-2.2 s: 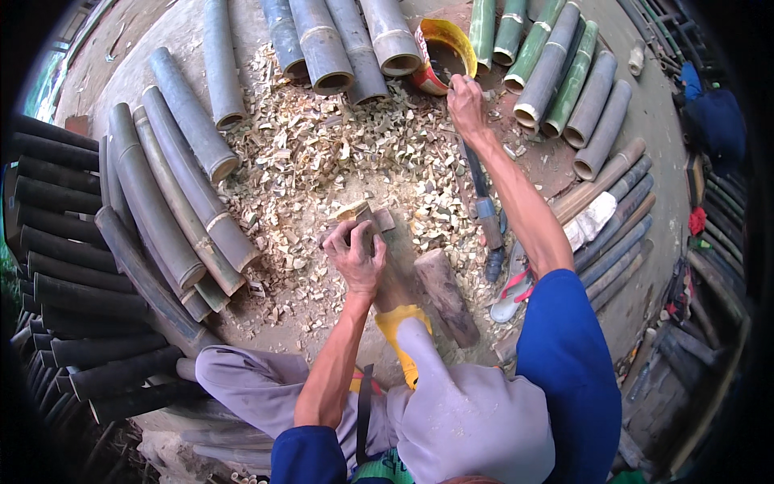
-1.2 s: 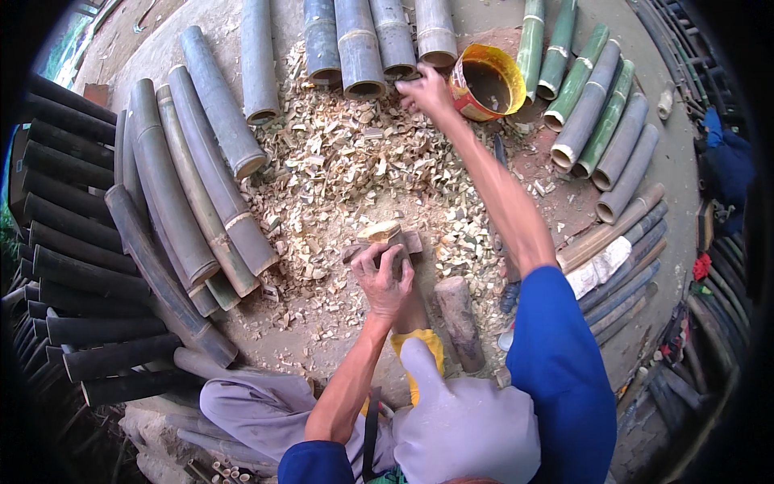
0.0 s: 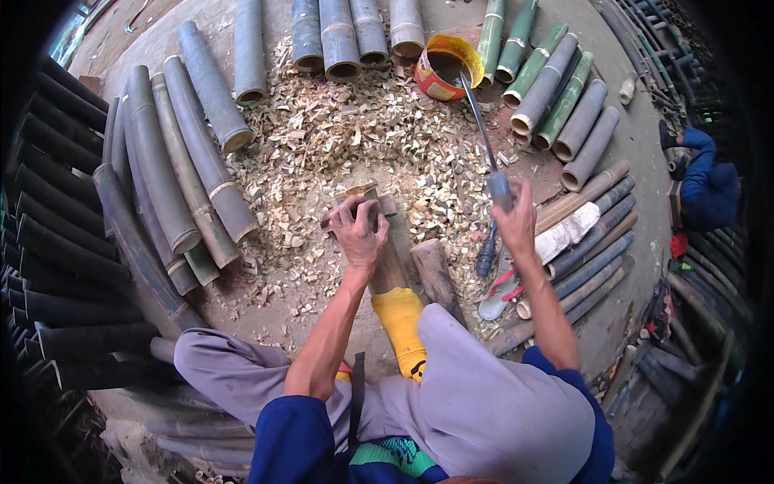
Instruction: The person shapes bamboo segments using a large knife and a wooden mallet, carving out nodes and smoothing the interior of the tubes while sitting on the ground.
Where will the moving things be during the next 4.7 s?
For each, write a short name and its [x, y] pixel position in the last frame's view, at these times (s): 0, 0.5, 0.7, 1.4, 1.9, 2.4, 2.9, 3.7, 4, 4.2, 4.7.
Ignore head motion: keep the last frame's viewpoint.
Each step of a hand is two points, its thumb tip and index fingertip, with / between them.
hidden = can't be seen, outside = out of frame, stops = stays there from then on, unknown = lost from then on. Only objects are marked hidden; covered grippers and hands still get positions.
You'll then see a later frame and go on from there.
large machete knife: [490, 155] [482, 97] [490, 124] [316, 189] [305, 188] [307, 213] [309, 214] [307, 213] [306, 218] [308, 218] [313, 219]
wooden log mallet: [435, 278] [435, 278] [435, 278] [435, 278] [452, 238] [418, 210] [408, 212] [391, 132] [361, 121] [392, 98] [364, 149]
left hand: [380, 217]/[375, 204] [381, 216]/[375, 202] [401, 213]/[383, 193] [349, 231]/[344, 232] [293, 227]/[289, 229] [282, 234]/[276, 231] [280, 231]/[266, 234] [283, 229]/[271, 231] [286, 232]/[275, 234] [288, 234]/[275, 235] [291, 236]/[280, 236]
right hand: [497, 202]/[513, 179] [501, 119]/[503, 101] [496, 170]/[513, 151] [433, 320]/[454, 282] [469, 283]/[463, 255] [416, 254]/[447, 196] [415, 258]/[431, 191] [376, 191]/[406, 111] [373, 150]/[371, 75] [357, 165]/[364, 119] [372, 199]/[388, 124]

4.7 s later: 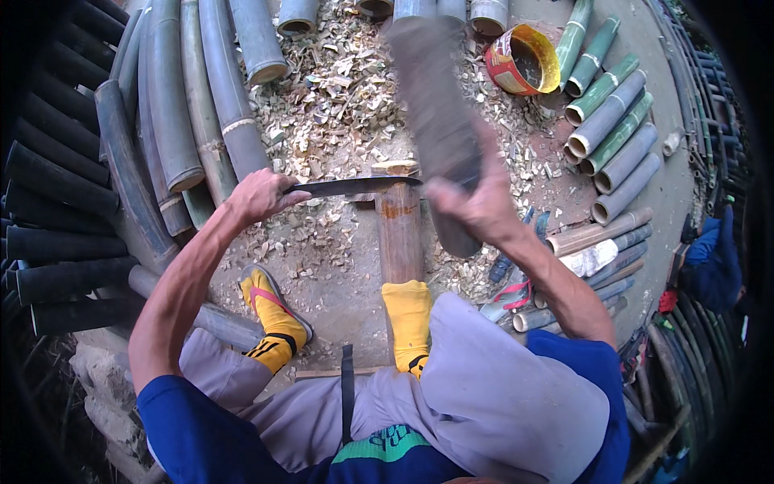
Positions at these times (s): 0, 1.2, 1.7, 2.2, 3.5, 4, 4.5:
large machete knife: [339, 186] [336, 219] [337, 239] [335, 232] [331, 221] [342, 259] [327, 180]
wooden log mallet: [439, 133] [461, 237] [450, 240] [436, 322] [366, 326] [463, 235] [453, 211]
left hand: [307, 197]/[293, 193] [274, 235]/[272, 220] [283, 247]/[278, 236] [273, 237]/[277, 224] [278, 225]/[279, 214] [298, 288]/[293, 271] [267, 203]/[260, 188]
right hand: [430, 193]/[465, 108] [449, 284]/[483, 244] [444, 284]/[473, 245] [468, 297]/[446, 287] [418, 295]/[399, 280] [457, 289]/[486, 238] [444, 247]/[476, 182]

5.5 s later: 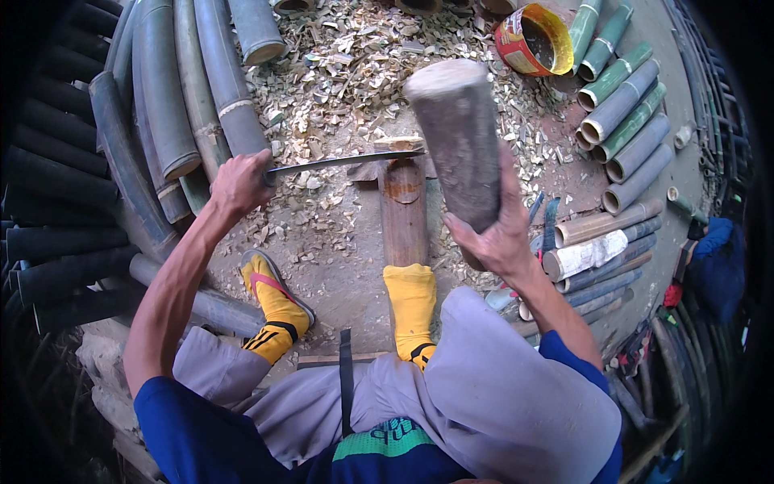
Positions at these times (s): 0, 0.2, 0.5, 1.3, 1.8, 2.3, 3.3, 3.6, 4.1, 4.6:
large machete knife: [329, 163] [323, 161] [325, 161] [323, 173] [320, 183] [351, 216] [340, 199] [343, 196] [350, 252] [342, 170]
wooden log mallet: [460, 157] [432, 154] [424, 147] [481, 84] [480, 197] [490, 234] [415, 265] [409, 271] [511, 193] [488, 193]
left hand: [266, 183]/[260, 169] [266, 182]/[263, 168] [267, 180]/[267, 167] [265, 191]/[269, 176] [277, 209]/[271, 194] [299, 219]/[296, 206] [280, 201]/[283, 189] [281, 200]/[283, 187] [290, 232]/[294, 216] [289, 194]/[283, 178]
right hand: [447, 222]/[501, 143] [441, 202]/[447, 115] [429, 199]/[442, 115] [447, 148]/[523, 38] [464, 229]/[502, 167] [483, 270]/[513, 223] [452, 270]/[432, 237] [447, 268]/[434, 261] [500, 220]/[539, 168] [479, 229]/[511, 168]

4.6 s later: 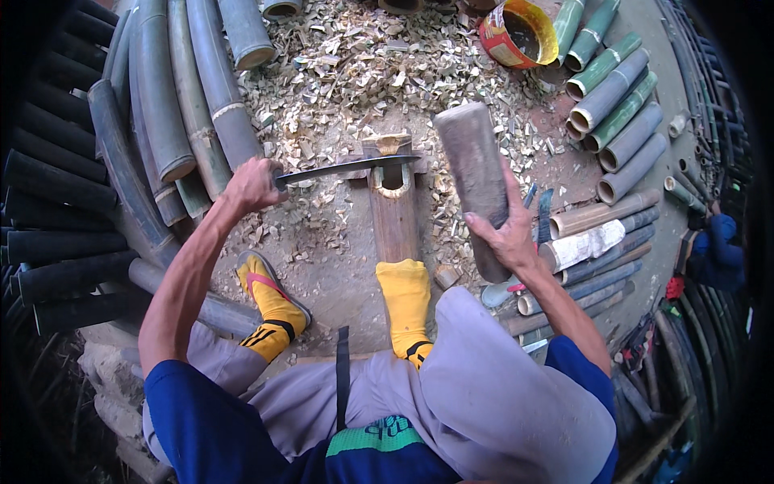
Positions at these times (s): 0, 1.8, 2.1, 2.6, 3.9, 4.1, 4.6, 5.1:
large machete knife: [333, 169] [333, 192] [335, 205] [312, 194] [333, 175] [329, 178] [326, 187] [339, 193]
wooden log mallet: [475, 184] [406, 230] [400, 264] [393, 199] [490, 184] [461, 211] [420, 210] [489, 221]
left hand: [281, 194]/[275, 179] [276, 196]/[281, 185] [275, 204]/[282, 192] [276, 196]/[282, 184] [277, 196]/[278, 182] [275, 194]/[275, 184] [280, 200]/[282, 191] [286, 195]/[289, 187]
right hand: [468, 220]/[496, 157] [437, 270]/[425, 229] [439, 294]/[426, 259] [426, 253]/[421, 200] [463, 226]/[494, 165] [460, 234]/[483, 172] [430, 252]/[449, 198] [470, 251]/[512, 211]

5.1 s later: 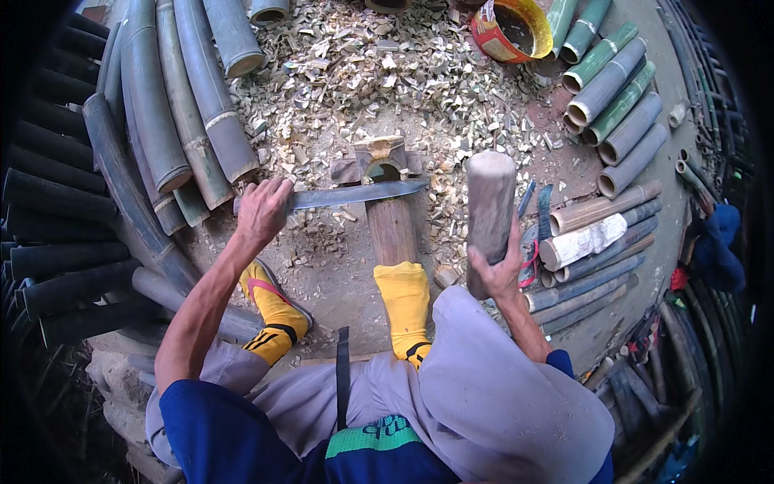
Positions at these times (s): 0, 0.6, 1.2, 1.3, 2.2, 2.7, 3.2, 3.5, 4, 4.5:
large machete knife: [336, 196] [364, 113] [528, 162] stops
wooden log mallet: [489, 220] [458, 190] [450, 195] stops
left hand: [284, 198]/[287, 191] [395, 203]/[379, 189] [372, 184]/[352, 179] [372, 179]/[357, 183] [377, 179]/[365, 177] [381, 178]/[369, 181] [387, 177]/[372, 176] [388, 173]/[375, 174] [377, 173]/[359, 147] [373, 182]/[350, 141]
right hand: [469, 252]/[512, 211] [446, 240]/[478, 194] [500, 213]/[518, 204] [495, 223]/[515, 210] [492, 246]/[501, 233] [492, 224]/[508, 208] [454, 301]/[465, 289] [453, 298]/[463, 286] [458, 284]/[467, 272] [482, 263]/[490, 251]

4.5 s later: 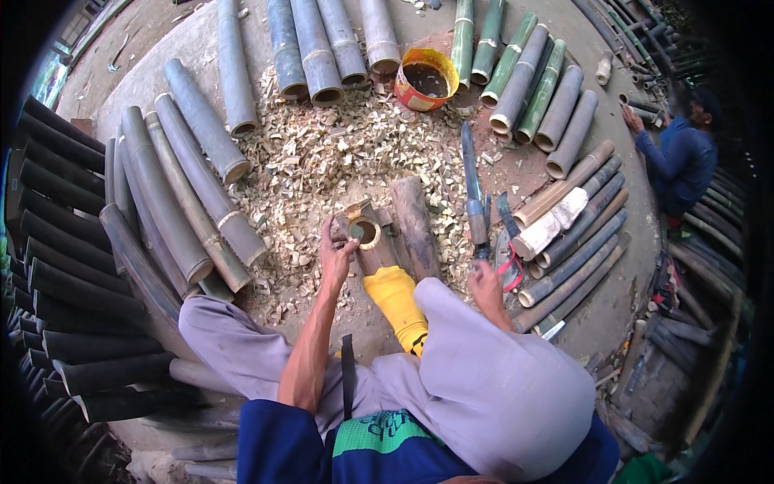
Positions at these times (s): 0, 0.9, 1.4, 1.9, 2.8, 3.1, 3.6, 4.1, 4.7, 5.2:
small dark-handled carving knife: [508, 218] [508, 218] [510, 212] [507, 210] [522, 212] [499, 161] [474, 159] [449, 158] [399, 236] [395, 245]
slim beige bamboo tube: [190, 207] [190, 207] [190, 207] [190, 207] [190, 207] [190, 207] [190, 207] [192, 210] [193, 184] [193, 184]
left hand: [357, 241]/[331, 216] [353, 240]/[331, 214] [354, 238]/[333, 214] [351, 239]/[330, 214] [352, 239]/[332, 215] [351, 241]/[330, 215] [338, 246]/[320, 238] [213, 268]/[226, 263] [384, 249]/[399, 241] [395, 242]/[416, 242]
right hand: [470, 278]/[473, 266] [497, 228]/[508, 210] [512, 216]/[514, 222] [501, 219]/[504, 225] [516, 212]/[529, 201] [489, 134]/[492, 138] [456, 96]/[454, 86] [457, 183]/[455, 173] [435, 265]/[405, 228] [441, 251]/[404, 241]

